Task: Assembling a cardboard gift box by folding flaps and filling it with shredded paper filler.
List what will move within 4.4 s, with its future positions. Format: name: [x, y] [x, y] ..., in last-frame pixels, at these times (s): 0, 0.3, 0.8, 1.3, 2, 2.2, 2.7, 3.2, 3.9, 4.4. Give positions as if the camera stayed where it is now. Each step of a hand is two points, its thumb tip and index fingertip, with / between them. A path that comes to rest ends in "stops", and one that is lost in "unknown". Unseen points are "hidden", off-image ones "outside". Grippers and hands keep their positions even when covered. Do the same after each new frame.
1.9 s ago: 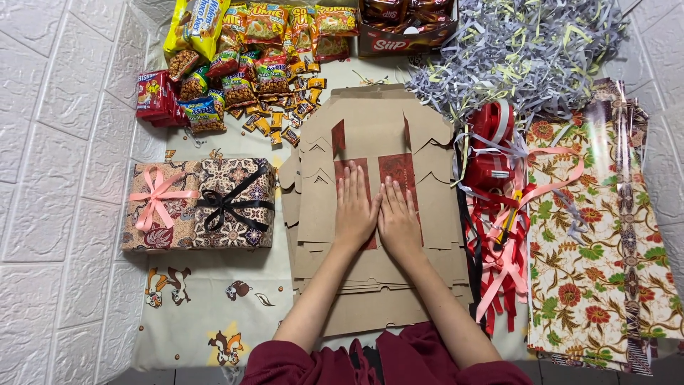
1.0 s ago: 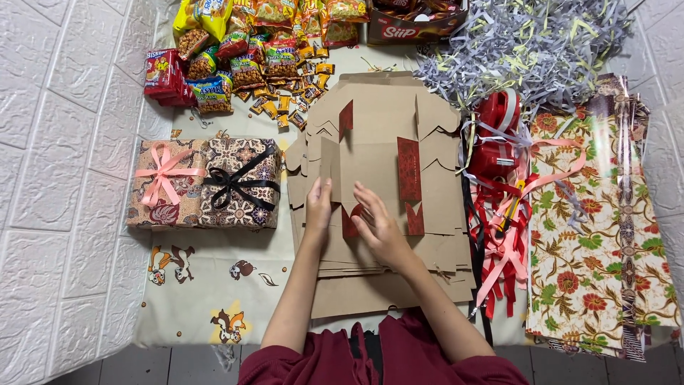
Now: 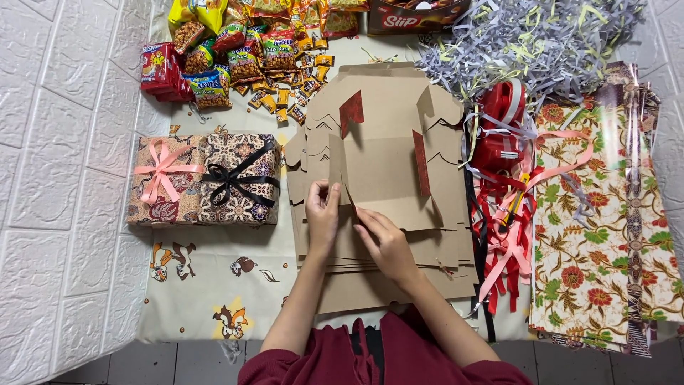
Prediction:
brown cardboard gift box: [382, 160] [386, 160] [392, 160] [396, 158] [398, 154] [399, 155] [412, 142] [394, 142] [386, 137] [395, 137]
left hand: [337, 184]/[333, 187] [347, 189]/[344, 190] [352, 191]/[349, 192] [360, 200]/[358, 189] [366, 206]/[358, 185] [366, 206]/[359, 189] [366, 212]/[363, 198] [358, 210]/[351, 186] [345, 203]/[346, 177] [354, 207]/[361, 186]
right hand: [356, 226]/[353, 209] [358, 219]/[354, 204] [360, 211]/[356, 199] [362, 197]/[358, 186] [410, 184]/[460, 149] [413, 199]/[461, 149] [457, 184]/[466, 161] [443, 180]/[472, 159] [422, 188]/[408, 192] [452, 180]/[473, 146]

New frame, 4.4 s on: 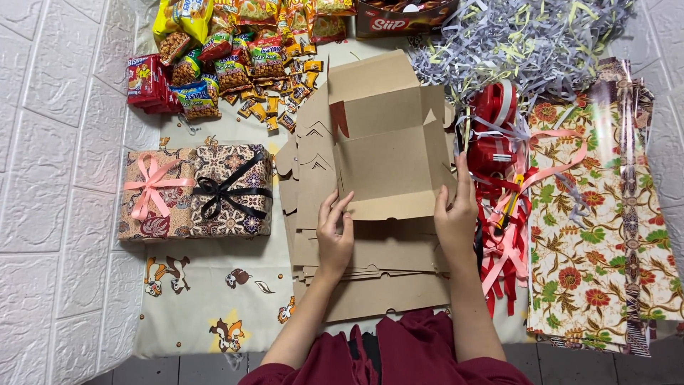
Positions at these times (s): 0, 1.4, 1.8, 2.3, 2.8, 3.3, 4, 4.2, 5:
brown cardboard gift box: [385, 145] [379, 145] [376, 144] [374, 142] [378, 145] [389, 148] [386, 146] [388, 146] [399, 162]
left hand: [347, 217]/[353, 196] [334, 221]/[349, 212] [336, 220]/[350, 211] [337, 218]/[350, 209] [342, 220]/[353, 209] [353, 223]/[362, 211] [352, 217]/[349, 194] [349, 218]/[338, 185] [352, 216]/[350, 195]
right hand: [444, 187]/[464, 153] [417, 194]/[422, 174] [425, 187]/[426, 175] [402, 194]/[414, 167] [440, 196]/[433, 173] [441, 191]/[447, 189] [345, 153]/[351, 131] [355, 144]/[347, 125] [354, 181]/[350, 163]

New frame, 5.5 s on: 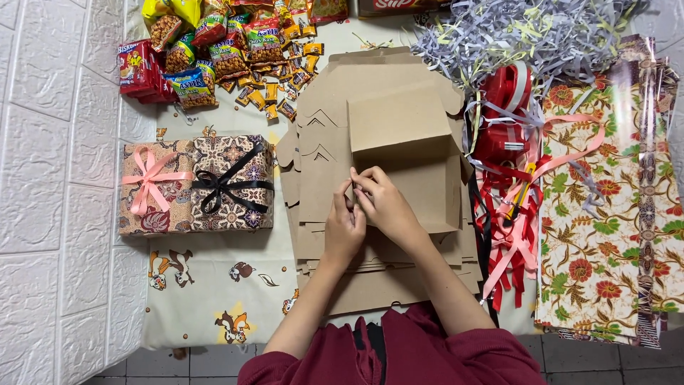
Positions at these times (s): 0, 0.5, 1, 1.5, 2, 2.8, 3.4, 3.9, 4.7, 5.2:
brown cardboard gift box: [404, 160] [403, 162] [401, 163] [380, 152] [378, 149] stops
left hand: [356, 208]/[350, 181] [357, 211]/[357, 187] [349, 204]/[351, 186] [326, 201]/[328, 180] [328, 198]/[326, 178] [333, 196]/[330, 174] [337, 195]/[334, 173] stops
right hand: [358, 192]/[350, 179] [413, 172]/[403, 154] [458, 174]/[463, 164] [441, 161]/[459, 132] [453, 158]/[462, 125] [450, 158]/[418, 137] [437, 138]/[448, 118] [446, 146]/[436, 116] [447, 151]/[429, 133] [436, 155]/[427, 140]

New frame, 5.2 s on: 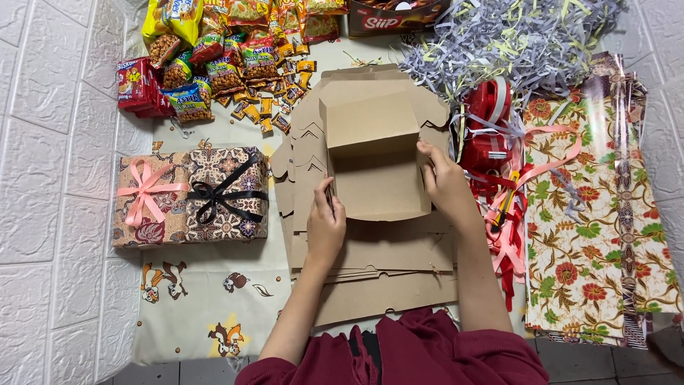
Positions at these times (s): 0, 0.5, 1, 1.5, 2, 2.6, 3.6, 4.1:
left hand: [333, 201]/[331, 180] [338, 202]/[331, 179] [322, 162]/[325, 146] [338, 165]/[326, 141] [336, 165]/[327, 134] [340, 157]/[330, 140] [328, 160]/[318, 143] [314, 185]/[319, 171]
right hand: [426, 165]/[417, 151] [432, 165]/[442, 152] [433, 163]/[431, 150] [426, 166]/[424, 153] [428, 163]/[425, 152] [430, 167]/[426, 154] [437, 161]/[435, 146] [528, 119]/[527, 101]

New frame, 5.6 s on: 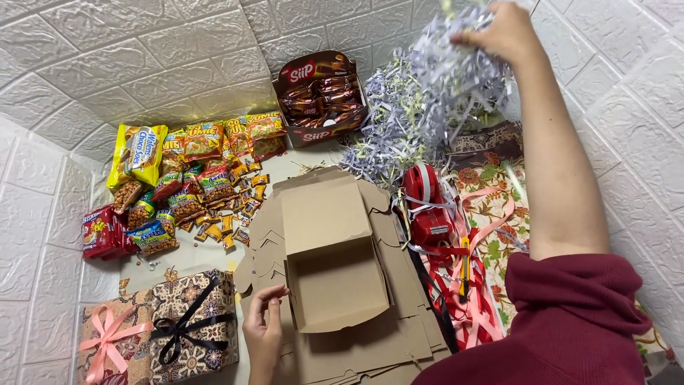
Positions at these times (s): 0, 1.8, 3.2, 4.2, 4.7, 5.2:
handful of shredded paper filler: [457, 64] [499, 111] [341, 283] [359, 269] [357, 276] [357, 275]
left hand: [274, 299]/[282, 288] [371, 162]/[371, 145] [324, 306]/[332, 285] [341, 259]/[342, 237] [332, 259]/[341, 249] [330, 261]/[341, 248]

